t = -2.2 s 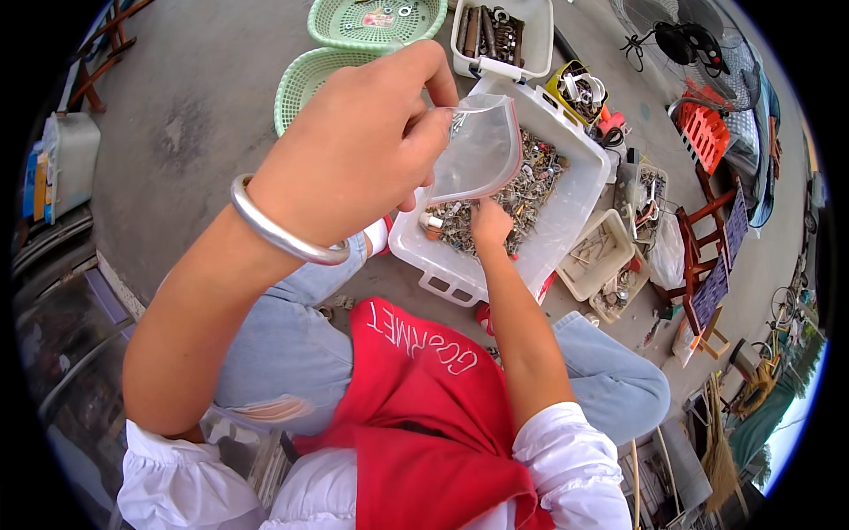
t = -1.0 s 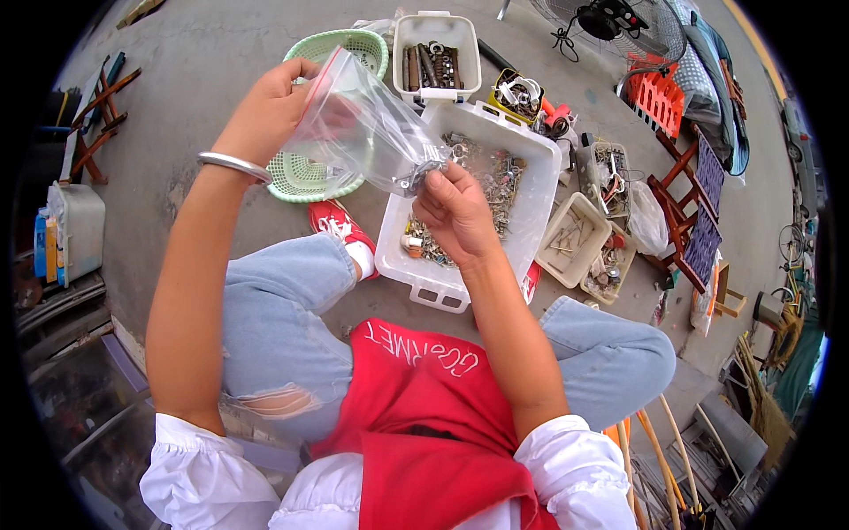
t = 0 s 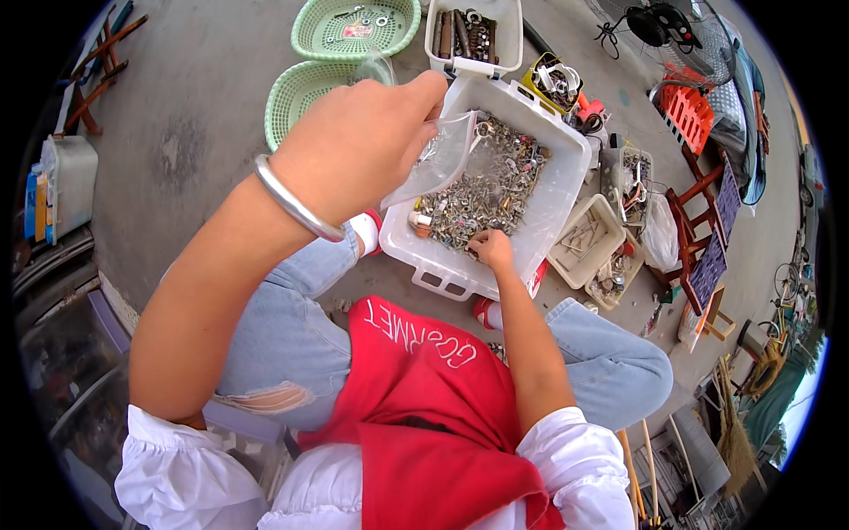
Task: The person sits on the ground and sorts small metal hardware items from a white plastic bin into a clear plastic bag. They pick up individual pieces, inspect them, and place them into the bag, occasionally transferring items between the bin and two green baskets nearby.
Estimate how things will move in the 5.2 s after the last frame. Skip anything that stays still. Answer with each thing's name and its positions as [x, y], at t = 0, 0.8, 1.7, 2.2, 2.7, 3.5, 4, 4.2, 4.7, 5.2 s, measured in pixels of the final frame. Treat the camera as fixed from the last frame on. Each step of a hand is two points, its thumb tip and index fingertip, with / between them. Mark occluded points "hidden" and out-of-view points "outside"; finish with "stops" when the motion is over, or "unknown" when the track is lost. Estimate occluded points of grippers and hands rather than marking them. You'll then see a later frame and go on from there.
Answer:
clear zip bag with red seal: [436, 156] [430, 142] [428, 142] [437, 169] [428, 150] [452, 120] [463, 150] [462, 154] [457, 149] [438, 225]
thin metal nail: hidden hidden [491, 238] [499, 91] [488, 124] [473, 149] [485, 159] [484, 160] [509, 170] [409, 83]
left hand: [429, 124]/[418, 115] [425, 104]/[413, 96] [417, 109]/[405, 95] [426, 148]/[409, 134] [414, 130]/[400, 118] [416, 84]/[462, 84] [442, 119]/[481, 119] [437, 120]/[479, 116] [437, 121]/[453, 123] [406, 239]/[410, 214]
right hand: [472, 245]/[475, 241] [499, 245]/[505, 245] [487, 233]/[498, 236] [502, 104]/[493, 101] [470, 146]/[471, 132] [457, 168]/[457, 167] [480, 172]/[478, 174] [486, 171]/[481, 174] [470, 157]/[487, 172] [418, 80]/[417, 79]

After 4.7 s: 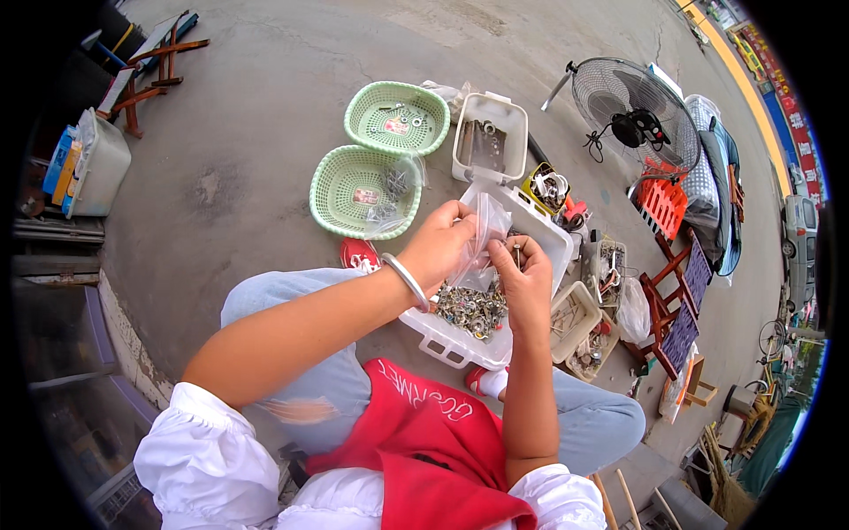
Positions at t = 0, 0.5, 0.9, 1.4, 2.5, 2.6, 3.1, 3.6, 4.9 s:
clear zip bag with red seal: [484, 238] [468, 287] [472, 293] [471, 284] [490, 304] [489, 297] [485, 296] [474, 293] [473, 285]
thin metal nail: [516, 254] [439, 183] hidden hidden hidden hidden hidden hidden hidden
left hand: [476, 218]/[483, 221] [443, 296]/[449, 278] [447, 308]/[450, 289] [449, 292]/[448, 278] [487, 278]/[491, 268] [486, 273]/[492, 260] [485, 270]/[490, 258] [472, 266]/[478, 255] [467, 256]/[474, 248]
right hand: [492, 244]/[501, 255] [447, 182]/[445, 181] [437, 163]/[438, 163] [440, 157]/[430, 160] [538, 313]/[508, 293] [543, 377]/[521, 332] outside outside [471, 313]/[467, 313]

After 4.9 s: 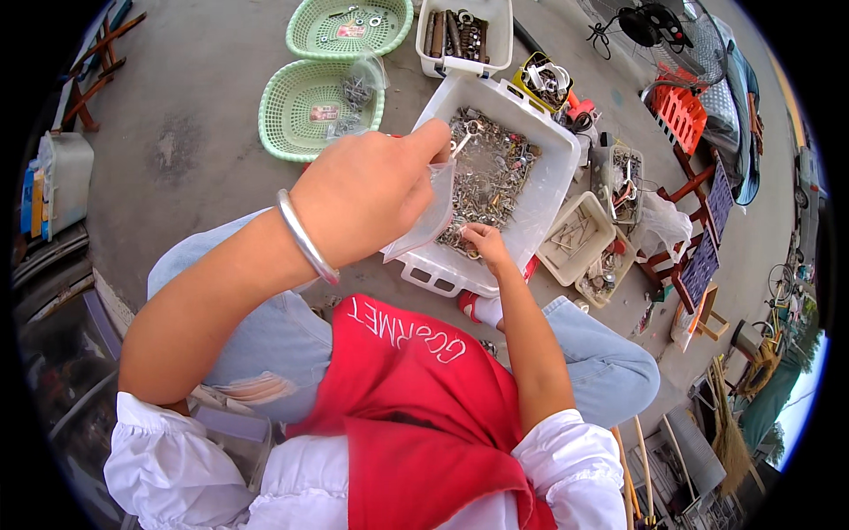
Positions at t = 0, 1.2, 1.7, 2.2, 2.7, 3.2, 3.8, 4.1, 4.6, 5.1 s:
clear zip bag with red seal: [430, 212] [395, 177] [396, 161] [398, 148] [414, 161] [451, 184] [470, 186] [469, 191] stops
left hand: [417, 171]/[426, 159] [413, 238]/[412, 205] [397, 244]/[390, 231] [367, 81]/[370, 86] [388, 100]/[384, 84] [404, 184]/[427, 162] [421, 189]/[405, 166] [429, 191]/[425, 199] [439, 198]/[452, 189] [433, 217]/[433, 199]
right hand: [463, 230]/[459, 230] [415, 78]/[419, 74] [407, 90]/[405, 84] [536, 183]/[422, 162] [467, 245]/[451, 196] [481, 220]/[486, 201] [474, 223]/[490, 195] [469, 223]/[490, 195] [467, 219]/[483, 192] [467, 217]/[482, 195]

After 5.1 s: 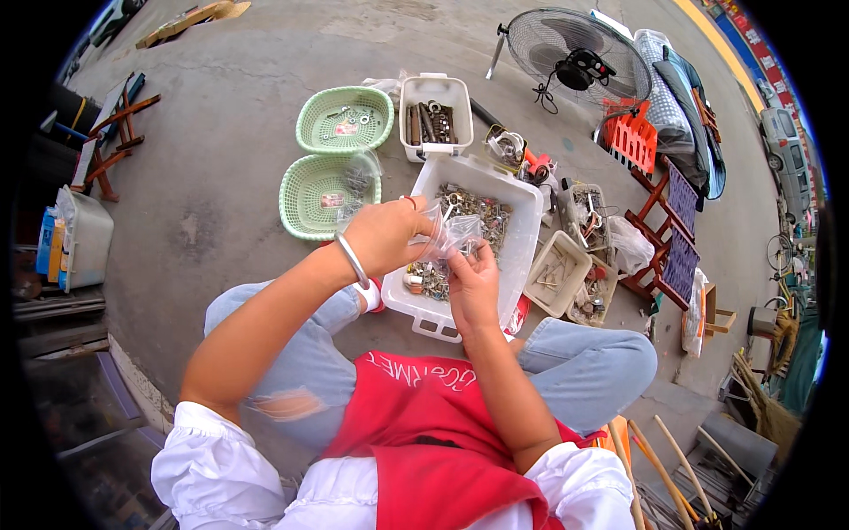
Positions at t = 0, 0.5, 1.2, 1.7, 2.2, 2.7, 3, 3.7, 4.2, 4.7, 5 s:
clear zip bag with red seal: [451, 233] [441, 247] [428, 243] [488, 268] [474, 293] [457, 229] [427, 235] [419, 250] stops
small metal screw: hidden hidden hidden hidden hidden hidden hidden [484, 207] [453, 186] [574, 244] hidden
left hand: [428, 251]/[426, 240] [420, 249]/[411, 247] [416, 248]/[411, 242] [357, 156]/[355, 155] [359, 159]/[361, 158] [458, 262]/[449, 254] [419, 245]/[418, 240] [407, 253]/[415, 252] stops
right hand: [452, 249]/[461, 234] [440, 255]/[439, 240] [430, 239]/[434, 241] [489, 278]/[488, 272] [495, 300]/[495, 294] [457, 245]/[463, 243] [446, 245]/[447, 239] [478, 210]/[481, 210] [451, 190]/[453, 190] [569, 249]/[574, 243] [421, 155]/[424, 151]

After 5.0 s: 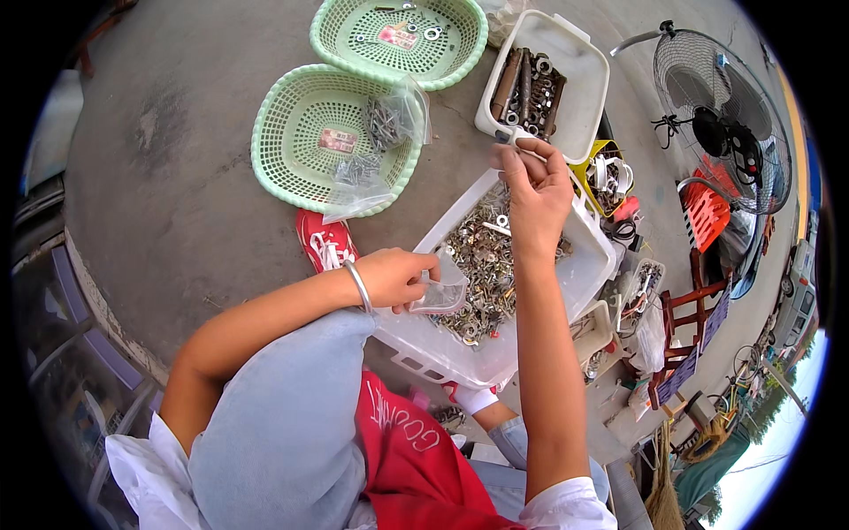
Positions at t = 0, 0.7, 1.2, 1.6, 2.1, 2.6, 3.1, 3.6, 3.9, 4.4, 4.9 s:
small metal fastener: hidden hidden hidden hidden hidden hidden hidden hidden [489, 272] [488, 267] [446, 295]
right hand: [514, 157]/[520, 150] [505, 227]/[510, 212] [492, 234]/[497, 224] [490, 235]/[495, 234] [489, 229]/[492, 226] [505, 220]/[507, 217] [588, 327]/[588, 326] [472, 272]/[476, 269] [482, 270]/[488, 270] [487, 268]/[486, 267] [446, 302]/[447, 294]

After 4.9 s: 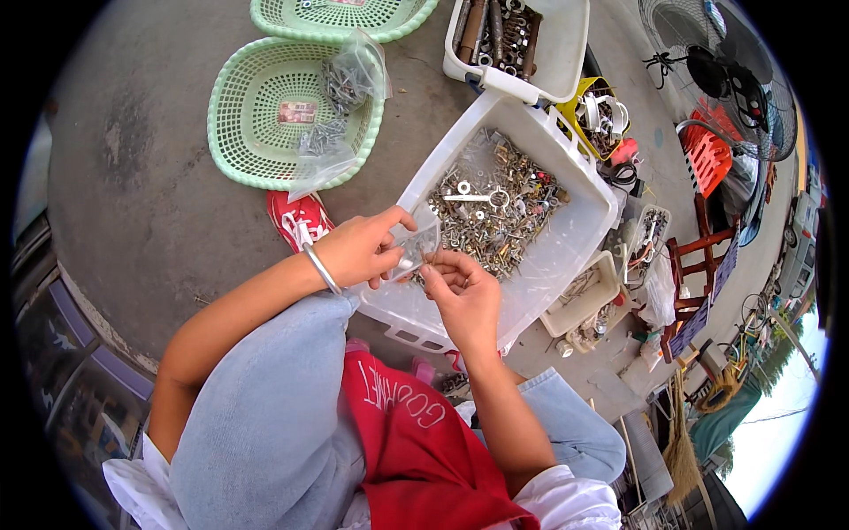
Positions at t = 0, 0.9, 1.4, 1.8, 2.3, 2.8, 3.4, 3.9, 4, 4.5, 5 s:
clear zip bag with red seal: [414, 248] [427, 247] [419, 239] [431, 231] [426, 231] stops
left hand: [398, 253]/[409, 233] [406, 252]/[435, 211] [397, 250]/[428, 203] [405, 242]/[439, 186] [405, 243]/[430, 188] [403, 240]/[427, 187] stops
right hand: [428, 268]/[429, 259] [544, 253]/[550, 251] [573, 238]/[573, 240] [581, 278]/[587, 277] [507, 245]/[513, 240] [472, 273]/[479, 269] [626, 210]/[620, 200] [503, 238]/[498, 239] [507, 240]/[501, 240] [500, 255]/[505, 247] [487, 225]/[491, 221]

